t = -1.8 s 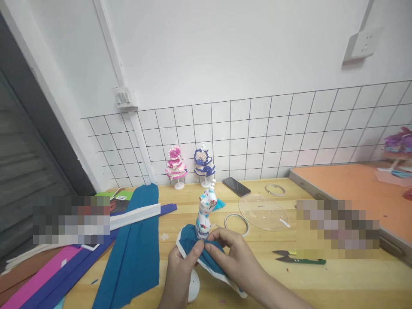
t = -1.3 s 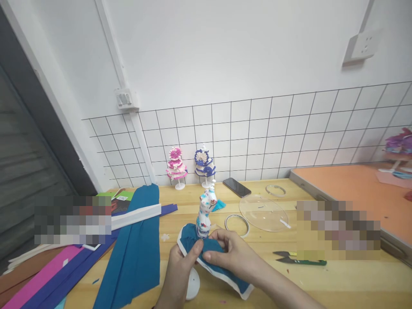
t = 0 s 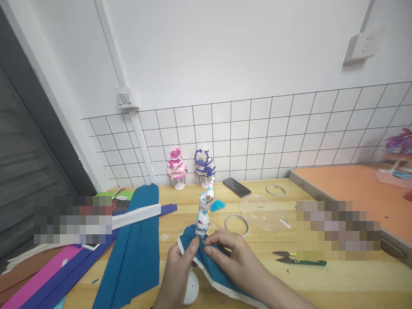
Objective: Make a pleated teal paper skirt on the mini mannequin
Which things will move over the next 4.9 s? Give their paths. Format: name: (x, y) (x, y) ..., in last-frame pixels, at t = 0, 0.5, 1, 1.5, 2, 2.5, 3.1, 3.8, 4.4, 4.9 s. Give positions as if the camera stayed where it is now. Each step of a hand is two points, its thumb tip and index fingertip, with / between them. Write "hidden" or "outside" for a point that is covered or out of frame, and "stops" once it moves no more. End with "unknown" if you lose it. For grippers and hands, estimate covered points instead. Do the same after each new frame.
left hand: (198, 238)/(203, 235) (201, 241)/(205, 237) (202, 242)/(208, 238) (204, 241)/(209, 241) (197, 236)/(201, 235) (200, 238)/(206, 235) (205, 244)/(209, 247) (205, 240)/(210, 241) (202, 238)/(207, 237) (201, 239)/(208, 235)
right hand: (206, 247)/(202, 249) (208, 243)/(206, 247) (209, 241)/(208, 244) (209, 243)/(210, 247) (208, 245)/(209, 249) (208, 248)/(202, 251) (210, 242)/(209, 245) (209, 244)/(211, 248) (209, 247)/(208, 249) (209, 247)/(202, 249)

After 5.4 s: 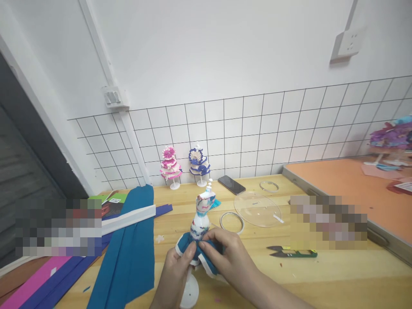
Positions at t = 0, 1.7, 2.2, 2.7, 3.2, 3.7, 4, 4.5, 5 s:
mini mannequin with floral bodice: (200, 225) (212, 226) (214, 222) (215, 222) (218, 218) (215, 220) (217, 219) (217, 219) (219, 216)
teal paper skirt with white trim: (199, 252) (205, 251) (207, 244) (208, 243) (208, 235) (204, 234) (206, 233) stops
right hand: (202, 243)/(201, 247) (209, 224)/(209, 225) (213, 215)/(210, 218) (214, 214)/(211, 216) (218, 209)/(215, 212) (218, 214)/(214, 212) (220, 210)/(216, 212) stops

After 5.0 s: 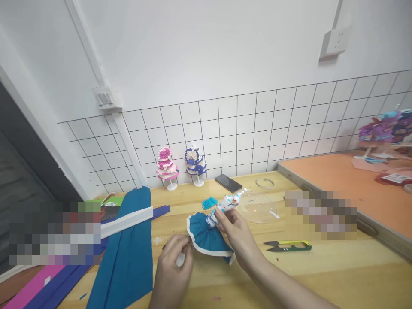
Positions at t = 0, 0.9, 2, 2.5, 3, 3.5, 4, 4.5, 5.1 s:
mini mannequin with floral bodice: (216, 215) (194, 214) (198, 216) (201, 216) (197, 224) (192, 224) (196, 225) stops
teal paper skirt with white trim: (205, 233) (189, 242) (192, 245) (195, 243) (192, 248) stops
left hand: (192, 247)/(198, 245) (195, 248)/(192, 232) (200, 250)/(198, 235) (203, 253)/(202, 235) (193, 251)/(194, 236) (192, 244)/(189, 234) (195, 244)/(193, 232) (196, 245)/(196, 231) (196, 243)/(193, 233)
right hand: (216, 209)/(216, 212) (203, 230)/(202, 222) (202, 238)/(202, 243) (205, 232)/(207, 242) (201, 242)/(203, 249) (203, 247)/(199, 252) (200, 244)/(197, 245) (202, 242)/(203, 242) (201, 240)/(204, 242)

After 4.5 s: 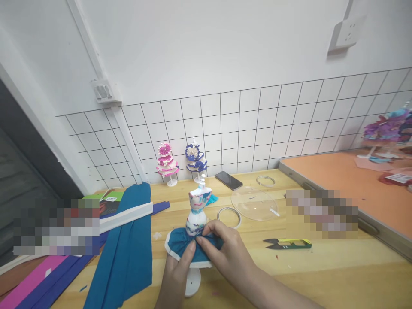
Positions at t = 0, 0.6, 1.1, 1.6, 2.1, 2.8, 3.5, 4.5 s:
left hand: (196, 241)/(195, 227) (195, 239)/(192, 230) (195, 235)/(195, 232) (198, 237)/(198, 233) (193, 235)/(192, 234) (192, 235)/(194, 236) (198, 238)/(199, 235) (197, 237)/(199, 231)
right hand: (201, 238)/(203, 239) (200, 236)/(203, 238) (202, 237)/(203, 239) (202, 234)/(203, 238) (199, 244)/(192, 250) (198, 241)/(202, 241) (198, 236)/(205, 213) (203, 224)/(201, 203)

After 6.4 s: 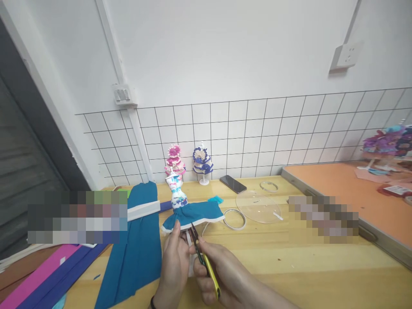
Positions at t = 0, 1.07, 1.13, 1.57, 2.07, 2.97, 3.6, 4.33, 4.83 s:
left hand: (182, 219)/(193, 216) (182, 221)/(191, 229) (181, 221)/(191, 225) (181, 220)/(191, 228) (183, 221)/(191, 231) unknown
right hand: (198, 233)/(192, 252) (197, 232)/(191, 249) (198, 233)/(192, 250) (198, 234)/(190, 250) (196, 228)/(188, 248) (194, 232)/(187, 249) (196, 225)/(188, 245) stops

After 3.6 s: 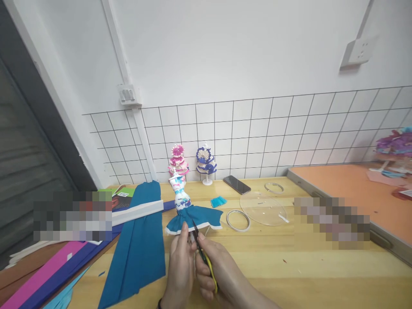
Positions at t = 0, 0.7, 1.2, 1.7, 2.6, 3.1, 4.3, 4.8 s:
mini mannequin with floral bodice: (182, 199) (182, 199) (182, 198) (177, 196) (237, 245) (235, 248) (231, 230) (235, 254)
teal paper skirt with white trim: (192, 218) (194, 217) (192, 217) (186, 214) (221, 268) (219, 266) (215, 241) (215, 257)
yellow-green thread snips: (205, 257) (207, 256) (207, 255) (216, 254) (278, 229) (275, 230) (276, 230) (278, 225)
left hand: (187, 222)/(194, 236) (187, 220)/(195, 231) (188, 220)/(194, 224) (184, 219)/(189, 224) (227, 290)/(240, 270) (213, 257)/(225, 264) (196, 223)/(202, 217) (203, 228)/(206, 219)
right hand: (199, 226)/(191, 246) (200, 226)/(192, 247) (202, 229)/(191, 246) (207, 229)/(196, 246) (259, 232)/(261, 219) (260, 230)/(261, 243) (261, 229)/(275, 254) (262, 223)/(268, 244)

